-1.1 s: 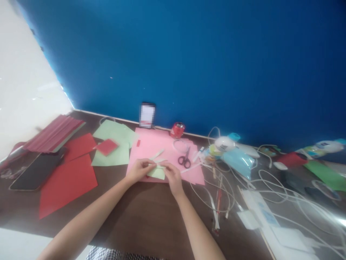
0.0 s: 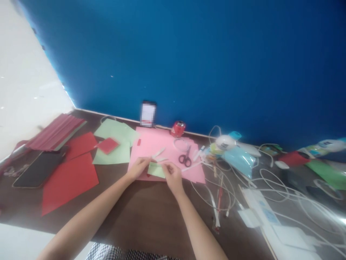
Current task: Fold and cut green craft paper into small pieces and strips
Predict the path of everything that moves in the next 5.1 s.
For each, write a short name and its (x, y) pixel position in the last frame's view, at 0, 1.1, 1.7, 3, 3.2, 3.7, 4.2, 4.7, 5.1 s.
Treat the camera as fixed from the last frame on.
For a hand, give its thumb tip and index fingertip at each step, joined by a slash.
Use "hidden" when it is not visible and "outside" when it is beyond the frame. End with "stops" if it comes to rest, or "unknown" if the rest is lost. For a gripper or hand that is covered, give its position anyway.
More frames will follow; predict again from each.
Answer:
small light green paper piece: (156, 170) (157, 170) (155, 172) (155, 173) (155, 171) (155, 166) (148, 161) (145, 159) (143, 157)
black-handled scissors: (186, 158) (186, 158) (186, 158) (186, 158) (186, 158) (186, 158) (186, 158) (172, 168) (168, 175)
left hand: (152, 159)/(156, 164) (154, 162)/(154, 167) (155, 164)/(152, 171) (155, 165)/(150, 172) (154, 164)/(149, 171) (151, 157)/(152, 160) (147, 153)/(148, 151) (144, 151)/(143, 147) (142, 149)/(139, 145)
right hand: (163, 165)/(161, 166) (165, 164)/(162, 165) (161, 165)/(159, 167) (161, 166)/(160, 171) (161, 166)/(159, 170) (169, 162)/(164, 163) (184, 159)/(188, 159) (179, 162)/(172, 168) (177, 169)/(164, 180)

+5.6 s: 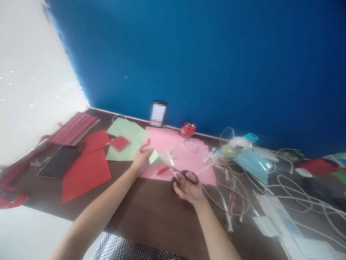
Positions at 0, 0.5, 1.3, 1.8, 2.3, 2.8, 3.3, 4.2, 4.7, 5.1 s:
small light green paper piece: (153, 156) (153, 156) (154, 155) (156, 158) (156, 157) (156, 157) (155, 157) (157, 160) (159, 163) (159, 163)
black-handled scissors: (179, 174) (178, 174) (175, 173) stops
left hand: (152, 148)/(149, 145) (152, 148)/(149, 144) (156, 151)/(152, 145) (160, 156)/(159, 150) (159, 156)/(157, 150) (159, 156)/(157, 150) (159, 156)/(156, 150) (162, 161)/(159, 154) (161, 157)/(162, 158) (160, 158)/(161, 159)
right hand: (186, 169)/(174, 178) (187, 172)/(176, 177) (183, 171)/(174, 175) (181, 171)/(172, 175) (177, 173)/(172, 174) stops

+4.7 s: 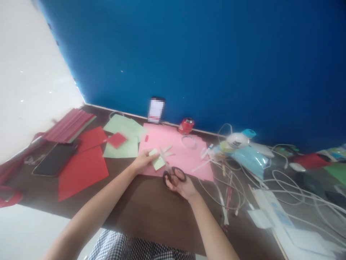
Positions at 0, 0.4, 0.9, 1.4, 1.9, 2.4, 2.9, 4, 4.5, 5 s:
small light green paper piece: (157, 160) (157, 160) (156, 160) (156, 161) (156, 162) (160, 169) (161, 159) (167, 165) (161, 168) (161, 168)
black-handled scissors: (170, 170) (170, 170) (170, 171) (171, 171) (170, 171) (174, 168) (177, 164) (180, 164) (181, 164) (170, 172)
narrow light green paper strip: hidden hidden hidden hidden hidden hidden hidden (162, 156) (161, 158) (153, 150)
left hand: (159, 154)/(160, 155) (158, 155)/(159, 155) (158, 155)/(158, 156) (158, 156)/(158, 157) (159, 158)/(160, 158) (161, 162)/(163, 162) (162, 160)/(162, 154) (167, 163)/(164, 155) (164, 158)/(164, 155) (152, 147)/(152, 143)
right hand: (175, 170)/(168, 171) (174, 170)/(169, 173) (175, 171)/(169, 176) (175, 171)/(170, 178) (174, 171)/(168, 179) (178, 168)/(173, 174) (167, 169)/(173, 166) (173, 168)/(178, 168) (172, 168)/(177, 168) (174, 172)/(168, 181)

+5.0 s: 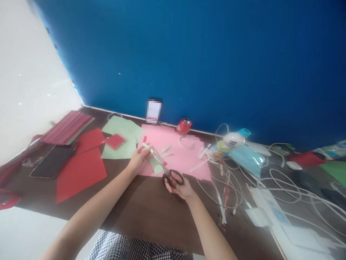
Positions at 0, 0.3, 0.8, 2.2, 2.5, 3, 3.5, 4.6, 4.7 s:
narrow light green paper strip: (151, 150) (150, 150) (154, 152) (156, 154) (157, 156) (157, 155) (157, 156) (160, 161) (160, 162)
left hand: (150, 148)/(150, 144) (150, 148)/(149, 143) (155, 153)/(154, 146) (159, 158)/(157, 155) (160, 160)/(158, 158) (158, 155)/(156, 159) (158, 156)/(157, 161) (161, 162)/(160, 166) (161, 161)/(160, 165)

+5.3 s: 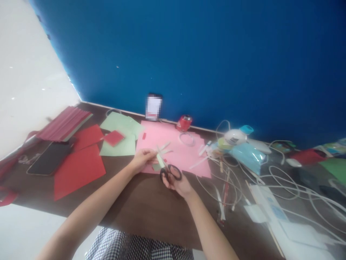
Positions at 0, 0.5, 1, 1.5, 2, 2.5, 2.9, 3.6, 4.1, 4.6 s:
small light green paper piece: (156, 166) (156, 166) (156, 166) (156, 166) (156, 166) (156, 166) (156, 166) (156, 166) (156, 166) (170, 163)
black-handled scissors: (168, 168) (167, 168) (167, 168) (167, 169) (167, 168) (169, 165) (181, 156) (184, 154) stops
narrow light green paper strip: (160, 160) (160, 159) (160, 159) (161, 160) (161, 161) (161, 160) (159, 159) (156, 154) (144, 144) (143, 144)
left hand: (157, 152)/(155, 155) (157, 150)/(156, 155) (157, 151)/(156, 155) (158, 153)/(157, 157) (158, 153)/(156, 158) (158, 153)/(156, 157) (157, 152)/(156, 153) (154, 150)/(154, 152) (144, 144)/(146, 145) (145, 151)/(145, 143)
right hand: (171, 165)/(164, 175) (170, 165)/(163, 174) (169, 166)/(163, 173) (169, 166)/(163, 174) (169, 166)/(165, 175) (171, 163)/(168, 170) (182, 159)/(186, 157) (173, 162)/(170, 160) (175, 162)/(175, 158) (169, 161)/(171, 162)

